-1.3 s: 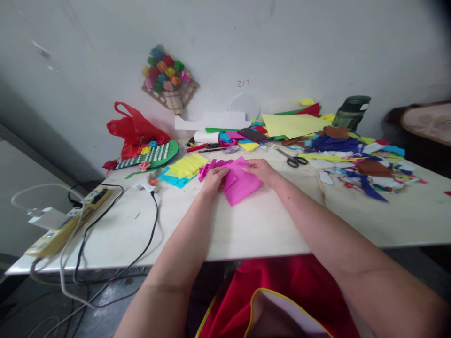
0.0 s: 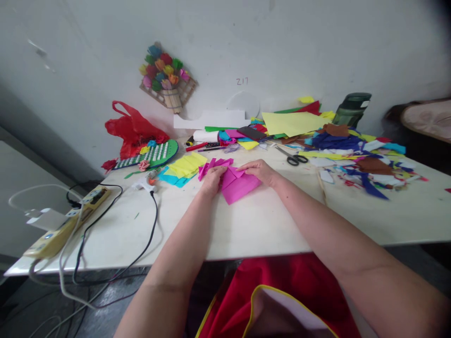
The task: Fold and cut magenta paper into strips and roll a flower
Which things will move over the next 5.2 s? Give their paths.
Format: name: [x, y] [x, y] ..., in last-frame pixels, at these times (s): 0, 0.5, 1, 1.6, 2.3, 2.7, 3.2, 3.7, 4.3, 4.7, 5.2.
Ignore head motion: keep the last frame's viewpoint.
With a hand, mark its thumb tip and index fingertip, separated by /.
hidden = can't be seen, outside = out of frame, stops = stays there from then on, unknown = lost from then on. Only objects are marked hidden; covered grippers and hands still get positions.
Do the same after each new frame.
right hand: [245, 172]/[236, 170] [244, 174]/[235, 173] [243, 164]/[242, 172] [238, 170]/[245, 177] [234, 178]/[244, 180] [232, 181]/[245, 181] [235, 174]/[246, 179] [237, 172]/[241, 178] [238, 172]/[242, 176] [237, 171]/[242, 177] [240, 164]/[242, 170]

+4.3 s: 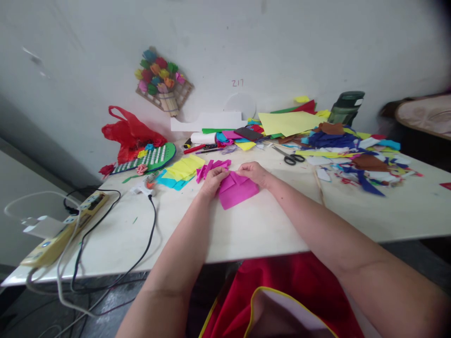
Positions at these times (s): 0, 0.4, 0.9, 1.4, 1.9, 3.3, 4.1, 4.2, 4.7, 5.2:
magenta paper sheet: [237, 191] [237, 190] [238, 186] [237, 174] [237, 181] [236, 179] [235, 182] stops
left hand: [230, 172]/[227, 176] [232, 170]/[227, 176] [233, 170]/[230, 175] [227, 165]/[223, 171] [231, 167]/[225, 177] [223, 166]/[222, 173] [222, 167]/[220, 173] [221, 167]/[220, 172] [221, 167]/[220, 173] [226, 166]/[223, 176]
right hand: [235, 173]/[240, 177] [235, 172]/[240, 178] [237, 165]/[239, 171] [236, 169]/[238, 169] [235, 176]/[235, 173] [235, 168]/[232, 164] [237, 173]/[231, 169] [237, 173]/[230, 169] [240, 175]/[230, 174] [237, 175]/[230, 174]

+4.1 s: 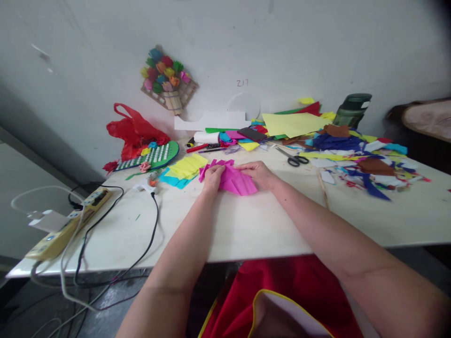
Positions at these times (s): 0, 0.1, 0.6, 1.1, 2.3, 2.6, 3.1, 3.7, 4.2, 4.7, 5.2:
magenta paper sheet: [237, 182] [237, 182] [238, 183] [238, 183] [240, 185] [240, 184] [240, 183] [241, 188] [241, 189] [241, 188] [243, 192]
left hand: [225, 166]/[223, 172] [225, 166]/[223, 172] [224, 166]/[223, 172] [230, 166]/[226, 175] [234, 166]/[230, 176] [233, 165]/[228, 175] [232, 166]/[230, 174] [235, 169]/[231, 174] [235, 170]/[231, 173] [233, 169]/[231, 172] [237, 170]/[233, 175]
right hand: [240, 173]/[234, 168] [240, 173]/[234, 169] [243, 175]/[234, 174] [240, 175]/[233, 174] [236, 169]/[244, 176] [239, 167]/[245, 175] [237, 171]/[245, 176] [237, 173]/[241, 178] stops

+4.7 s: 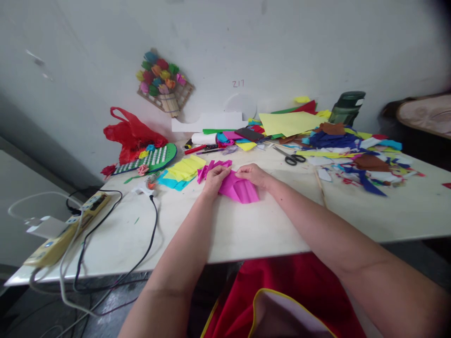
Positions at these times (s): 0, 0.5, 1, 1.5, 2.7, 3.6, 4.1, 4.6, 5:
magenta paper sheet: [240, 189] [242, 192] [238, 181] [231, 168] [235, 177] stops
left hand: [231, 169]/[229, 173] [235, 170]/[231, 175] [228, 165]/[226, 171] [216, 160]/[216, 168] [228, 170]/[224, 175] [227, 174]/[226, 172] stops
right hand: [234, 175]/[239, 179] [234, 174]/[239, 179] [235, 169]/[244, 175] [245, 155]/[238, 167] [240, 172]/[242, 173] [241, 170]/[243, 172] [241, 171]/[243, 172] [241, 170]/[240, 171] [241, 170]/[238, 169]

